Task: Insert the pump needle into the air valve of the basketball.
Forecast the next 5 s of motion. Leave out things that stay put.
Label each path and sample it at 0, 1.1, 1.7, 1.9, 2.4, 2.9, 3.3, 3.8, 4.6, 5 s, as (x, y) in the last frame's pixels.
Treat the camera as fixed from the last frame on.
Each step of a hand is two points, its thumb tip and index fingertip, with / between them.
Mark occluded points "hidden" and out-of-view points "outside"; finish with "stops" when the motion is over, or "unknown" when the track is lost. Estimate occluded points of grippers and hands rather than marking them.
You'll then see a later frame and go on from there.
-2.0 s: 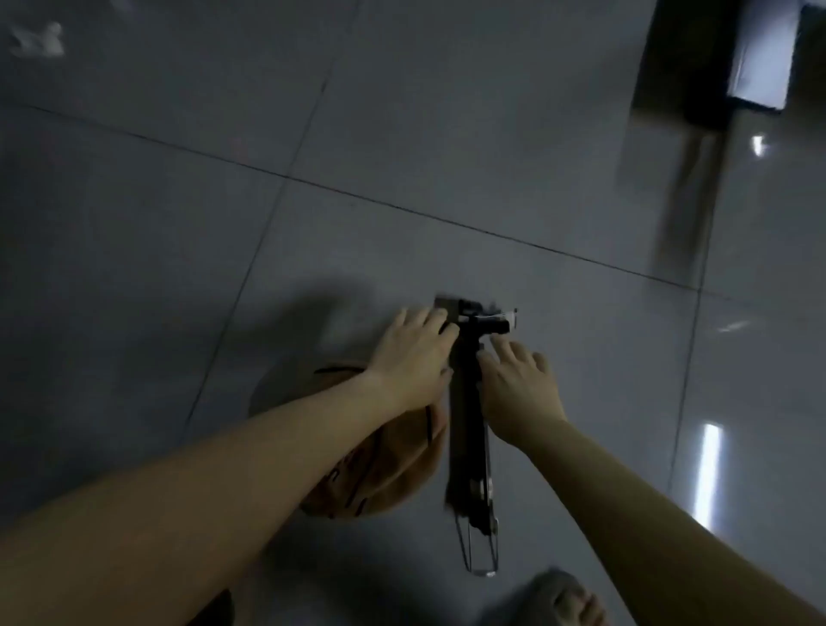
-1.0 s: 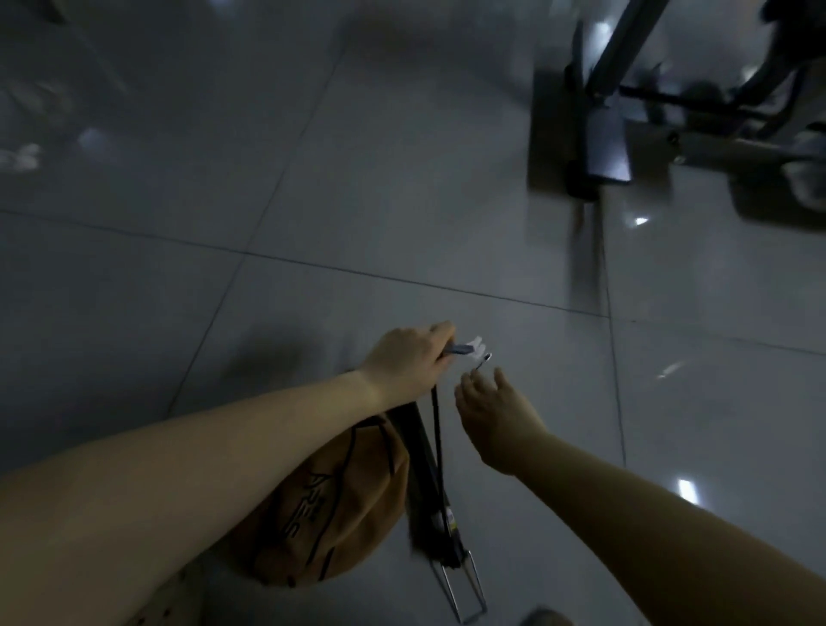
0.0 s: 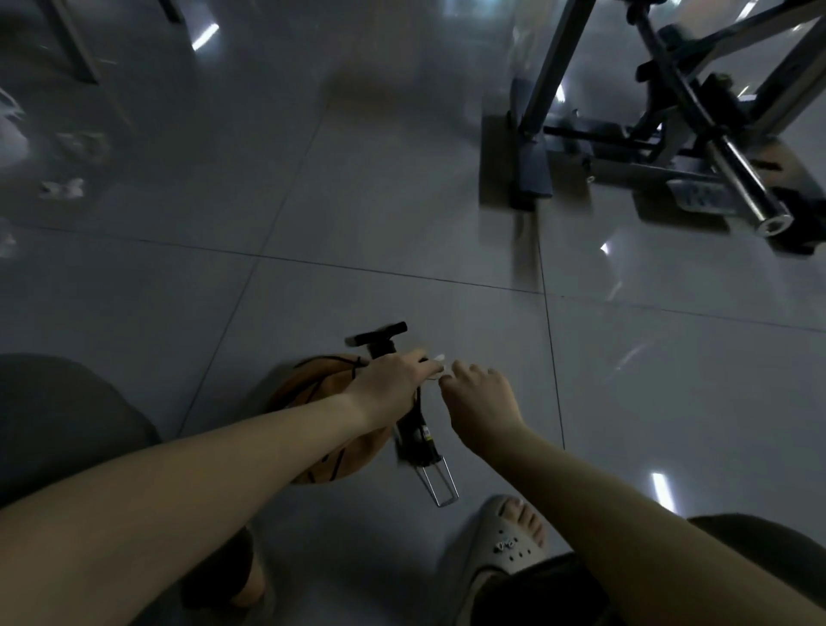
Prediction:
deflated orange basketball: (325, 423) (325, 423) (325, 423) (325, 423) (325, 423) (336, 421) (322, 386) (329, 370) (302, 348) (336, 349)
thin metal pump needle: (441, 374) hidden (486, 325) (468, 376) hidden hidden hidden (352, 271) hidden hidden
left hand: (411, 370)/(445, 350) (439, 394)/(431, 394) (438, 333)/(457, 331) (444, 318)/(464, 323) (376, 304)/(387, 299) (339, 382)/(336, 384) (317, 353)/(310, 360) (268, 324)/(278, 319) (302, 285)/(292, 301) (305, 260)/(312, 290)
right hand: (453, 388)/(446, 375) (460, 389)/(471, 404) (489, 329)/(482, 342) (476, 370)/(474, 388) (401, 350)/(409, 361) (402, 369)/(410, 371) (397, 338)/(397, 327) (363, 277)/(353, 312) (351, 299)/(344, 329) (387, 303)/(381, 312)

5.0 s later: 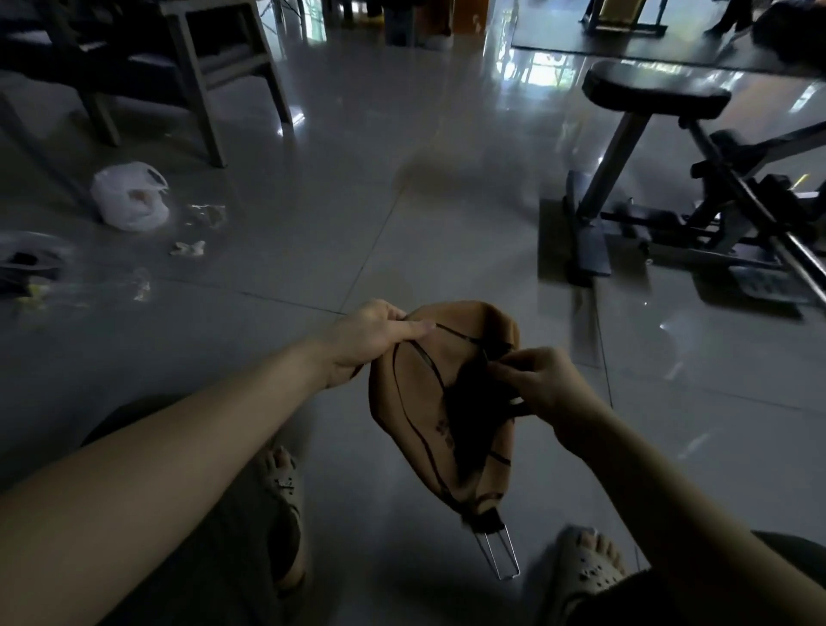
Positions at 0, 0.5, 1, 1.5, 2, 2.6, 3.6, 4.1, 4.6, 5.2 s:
deflated orange basketball: (447, 400) (436, 369) (428, 340) (434, 353) (436, 373) (425, 402) (490, 421) (469, 422) (466, 440) (418, 431)
left hand: (433, 327)/(431, 349) (440, 301)/(436, 323) (418, 294)/(423, 310) (418, 313)/(425, 317) (418, 353)/(439, 333) (459, 397)/(475, 357) (467, 365)/(445, 331) (474, 378)/(446, 344) (470, 360)/(455, 360) (447, 367)/(476, 340)
right hand: (490, 366)/(484, 373) (496, 341)/(485, 353) (513, 356)/(503, 370) (509, 337)/(499, 351) (463, 390)/(459, 399) (480, 369)/(467, 383) (502, 363)/(497, 380) (498, 350)/(487, 360) (510, 356)/(498, 366) (509, 346)/(505, 366)

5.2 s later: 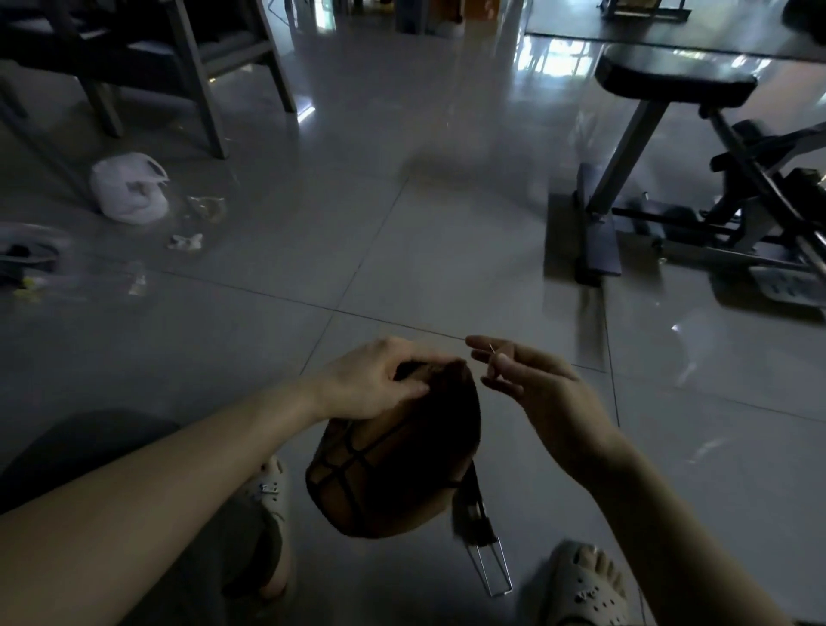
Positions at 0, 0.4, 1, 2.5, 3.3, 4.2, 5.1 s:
deflated orange basketball: (398, 449) (400, 455) (446, 433) (441, 450) (432, 451) (482, 479) (410, 431)
thin metal pump needle: (492, 350) (488, 343) (527, 335) (536, 325) (489, 359) (501, 340) (458, 408)
left hand: (427, 383)/(460, 353) (426, 385)/(464, 357) (495, 424)/(472, 419) (503, 416)/(483, 380) (483, 396)/(449, 377) (463, 425)/(480, 370) (428, 403)/(404, 398)
right hand: (493, 364)/(489, 386) (487, 348)/(478, 372) (526, 341)/(511, 352) (535, 332)/(517, 348) (493, 363)/(476, 374) (515, 346)/(508, 357) (469, 402)/(471, 419)

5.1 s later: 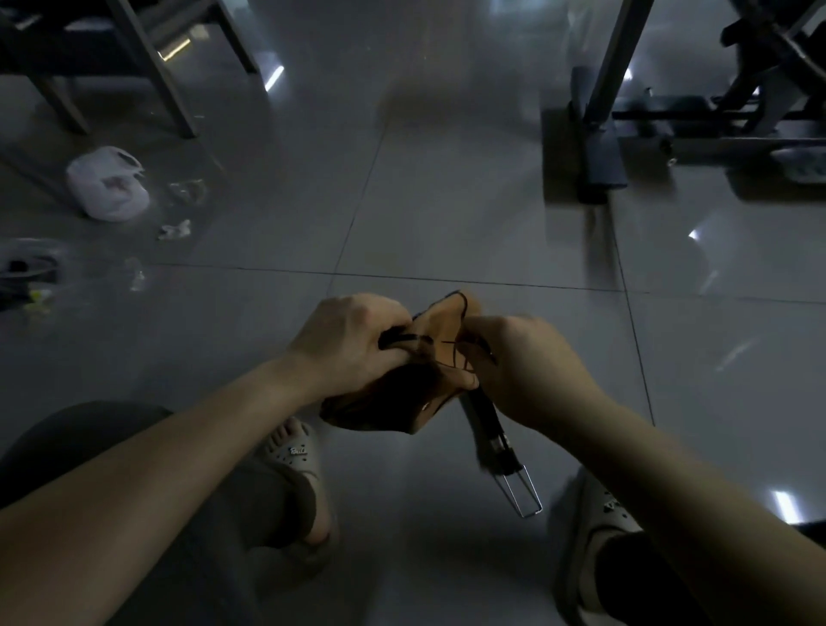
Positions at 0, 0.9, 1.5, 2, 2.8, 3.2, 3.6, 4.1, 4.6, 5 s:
deflated orange basketball: (407, 374) (403, 415) (397, 452) (394, 428) (397, 413) (397, 413) (395, 416) (394, 421) (392, 442) (399, 418)
left hand: (419, 343)/(397, 342) (450, 373)/(421, 364) (441, 401)/(417, 393) (428, 385)/(411, 383) (437, 387)/(417, 387) (432, 398)/(414, 391) (428, 402)/(411, 395) (426, 400)/(408, 398) (434, 389)/(413, 387) (439, 381)/(419, 375)
right hand: (462, 336)/(467, 352) (457, 362)/(429, 364) (456, 387)/(449, 407) (459, 370)/(468, 401) (458, 368)/(461, 403) (450, 385)/(452, 417) (445, 384)/(451, 418) (432, 389)/(436, 425) (450, 372)/(440, 388) (451, 365)/(437, 382)

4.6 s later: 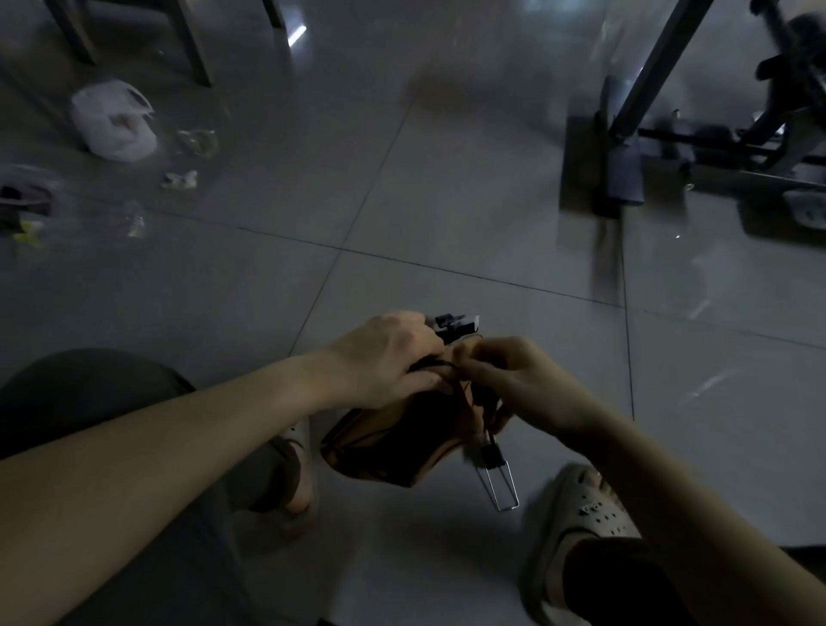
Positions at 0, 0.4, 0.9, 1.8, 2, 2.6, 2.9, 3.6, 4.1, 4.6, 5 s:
deflated orange basketball: (400, 421) (408, 399) (401, 391) (356, 392) (370, 381) (358, 409) (354, 416) (360, 384) (367, 398) (398, 383) (393, 384)
thin metal pump needle: hidden hidden hidden hidden (402, 372) hidden hidden hidden (407, 343) (426, 323) (422, 335)
left hand: (448, 375)/(426, 370) (454, 367)/(432, 360) (442, 377)/(425, 368) (398, 362)/(381, 361) (400, 367)/(391, 366) (400, 369)/(383, 366) (402, 368)/(381, 365) (395, 336)/(377, 335) (399, 341)/(392, 339) (428, 333)/(415, 315) (426, 346)/(408, 337)
right hand: (466, 360)/(454, 375) (467, 354)/(456, 368) (457, 360)/(444, 374) (414, 360)/(411, 386) (408, 371)/(408, 393) (412, 352)/(400, 363) (416, 366)/(399, 371) (406, 329)/(402, 348) (481, 332)/(473, 287) (461, 368)/(458, 337) (463, 362)/(467, 348)

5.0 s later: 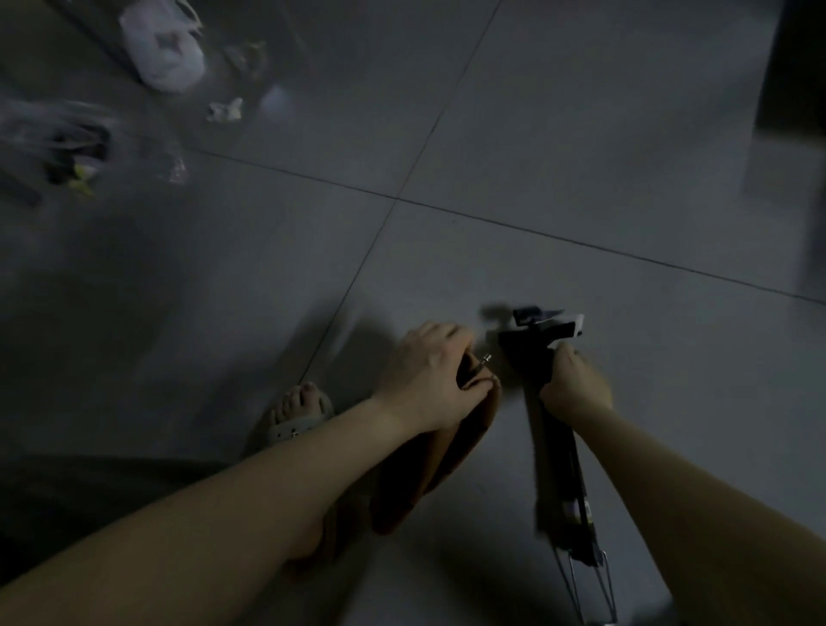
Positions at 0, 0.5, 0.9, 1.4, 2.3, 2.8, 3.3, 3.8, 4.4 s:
deflated orange basketball: (430, 439) (449, 456) (411, 466) (389, 499) (397, 475) (397, 458) (406, 456) (423, 454) (420, 475)
black hand pump with hose: (559, 452) (560, 458) (559, 479) (547, 470) (557, 505) (557, 490) (564, 486) stops
thin metal pump needle: (484, 361) (501, 364) (460, 381) hidden hidden (457, 387) (463, 386) (479, 398) (478, 413)
left hand: (488, 380)/(461, 363) (506, 377)/(481, 349) (451, 398)/(456, 375) (468, 498)/(456, 446) (477, 437)/(465, 418) (470, 431)/(466, 377) (446, 403)/(459, 370) (465, 408)/(473, 376) (479, 426)/(503, 369)
right hand: (550, 384)/(559, 362) (571, 378)/(561, 386) (530, 426)/(523, 420) (507, 489)/(497, 480) (490, 458)/(476, 395) (504, 403)/(505, 352) (499, 394)/(510, 351) (513, 405)/(528, 359) (515, 407)/(528, 369)

